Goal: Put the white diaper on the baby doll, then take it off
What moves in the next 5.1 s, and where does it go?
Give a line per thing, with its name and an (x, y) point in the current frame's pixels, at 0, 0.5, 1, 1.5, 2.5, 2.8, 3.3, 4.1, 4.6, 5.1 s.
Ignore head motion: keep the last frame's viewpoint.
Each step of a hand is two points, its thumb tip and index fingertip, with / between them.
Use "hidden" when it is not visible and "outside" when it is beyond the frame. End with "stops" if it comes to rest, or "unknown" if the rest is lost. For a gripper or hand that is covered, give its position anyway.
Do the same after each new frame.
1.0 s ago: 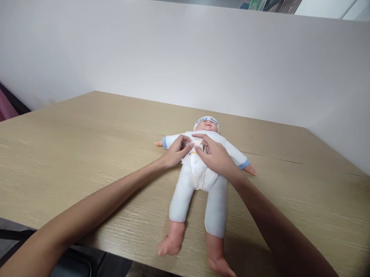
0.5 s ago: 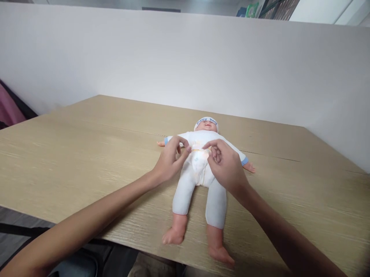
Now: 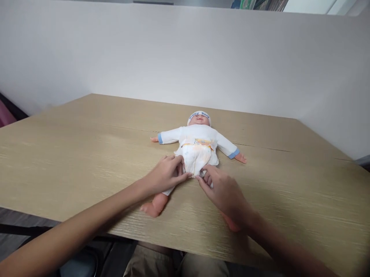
baby doll in white outfit: (198, 153) (198, 153) (198, 153) (198, 153) (198, 153) (198, 153) (198, 153) (199, 153) outside outside
white diaper: (196, 158) (197, 159) (197, 159) (196, 160) (196, 161) (197, 161) (198, 161) (200, 158) outside outside
left hand: (192, 175)/(180, 173) (191, 173)/(183, 174) (189, 172)/(182, 170) (189, 170)/(180, 162) (191, 168)/(189, 164) (192, 165)/(192, 166) (184, 163)/(182, 161) (181, 138)/(177, 133) (162, 265)/(158, 232) outside
right hand: (201, 176)/(203, 178) (201, 179)/(200, 177) (201, 178)/(204, 173) (205, 174)/(207, 173) (202, 175)/(204, 180) (202, 172)/(207, 180) (210, 177)/(209, 173) (217, 141)/(218, 138) (264, 214)/(237, 179) outside

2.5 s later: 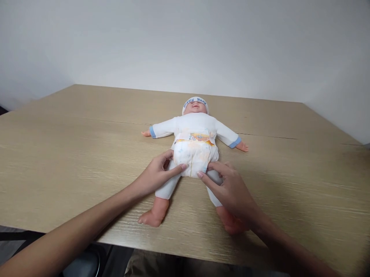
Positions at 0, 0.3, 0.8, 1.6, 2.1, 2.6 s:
baby doll in white outfit: (195, 146) (195, 146) (195, 146) (197, 145) outside outside
white diaper: (194, 156) (194, 156) (195, 156) (198, 151) outside outside
left hand: (187, 164)/(186, 159) (188, 162)/(189, 162) (179, 159)/(178, 157) (176, 130)/(171, 125) outside/(150, 245) outside
right hand: (200, 171)/(203, 177) (200, 168)/(206, 177) (209, 175)/(208, 169) (217, 131)/(218, 128) (279, 226)/(244, 182) outside

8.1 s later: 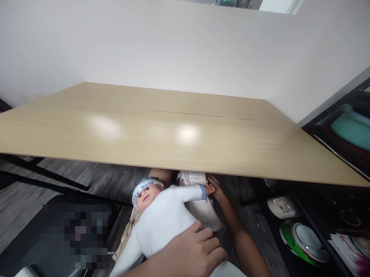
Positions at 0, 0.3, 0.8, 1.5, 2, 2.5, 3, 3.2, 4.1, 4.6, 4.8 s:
baby doll in white outfit: (176, 235) (177, 235) (177, 235) (178, 242) (197, 258) (194, 190) (188, 163) (188, 147) (189, 119) stops
white diaper: (199, 204) (193, 185) stops
left hand: (224, 263)/(221, 254) (224, 264)/(222, 256) (224, 268)/(225, 259) (138, 245)/(135, 228) (135, 246)/(136, 214) (157, 164)/(163, 152) (157, 143)/(152, 139) (162, 131)/(153, 131) (168, 111)/(162, 106) stops
right hand: (208, 172)/(206, 172) (211, 176)/(211, 178) (211, 188)/(208, 181) (183, 201)/(179, 190) (217, 201)/(214, 186) (223, 166)/(224, 160) (218, 151)/(220, 151) (213, 137)/(216, 140) (207, 115)/(211, 115) stops

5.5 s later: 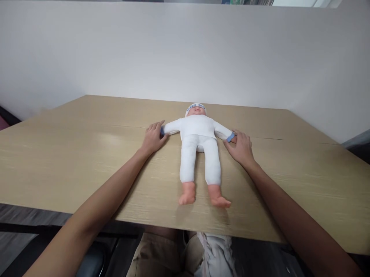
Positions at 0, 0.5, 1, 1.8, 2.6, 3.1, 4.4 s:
white diaper: (216, 255) (216, 255) (215, 272) outside outside outside (197, 250)
left hand: (169, 133)/(165, 121) outside (221, 267)/(211, 257) outside outside outside (213, 185)/(220, 184)
right hand: (225, 138)/(231, 131) (243, 266)/(245, 263) (224, 265)/(220, 252) outside (209, 276)/(211, 246) (188, 233)/(190, 204) (187, 232)/(188, 201)

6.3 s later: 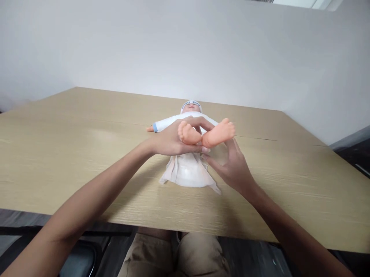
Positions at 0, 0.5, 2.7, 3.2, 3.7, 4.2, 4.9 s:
baby doll in white outfit: (191, 127) (191, 137) (190, 142) stops
white diaper: hidden (188, 166) (190, 145) (189, 145) (188, 145) (189, 144) (188, 152)
left hand: (209, 153)/(214, 135) (168, 173)/(178, 170) (178, 123)/(177, 129) (172, 131)/(171, 129) (172, 144)/(173, 141) (162, 144)/(162, 144) (211, 143)/(207, 133)

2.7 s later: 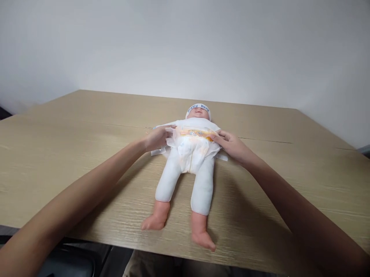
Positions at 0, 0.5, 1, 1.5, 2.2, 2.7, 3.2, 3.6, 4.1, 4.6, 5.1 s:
white diaper: (193, 151) (192, 151) (191, 152) (192, 150) (191, 158) (191, 159) (191, 157) (192, 158) (191, 151) (187, 153) (186, 152)
left hand: (179, 127)/(178, 132) (173, 136)/(172, 133) (172, 150)/(173, 146) (162, 150)/(162, 150) (217, 149)/(212, 137) (215, 153)/(213, 137) (215, 152)/(212, 137) (215, 152)/(212, 137) (177, 131)/(180, 125) (164, 150)/(156, 149) (176, 125)/(164, 136)
right hand: (209, 134)/(208, 139) (221, 138)/(222, 126) (204, 154)/(196, 140) (221, 150)/(219, 138) (219, 157)/(227, 159) (219, 157)/(229, 164) (212, 134)/(218, 144) (213, 144)/(211, 140) (212, 153)/(207, 138) (179, 139)/(180, 135) (176, 141)/(178, 131)

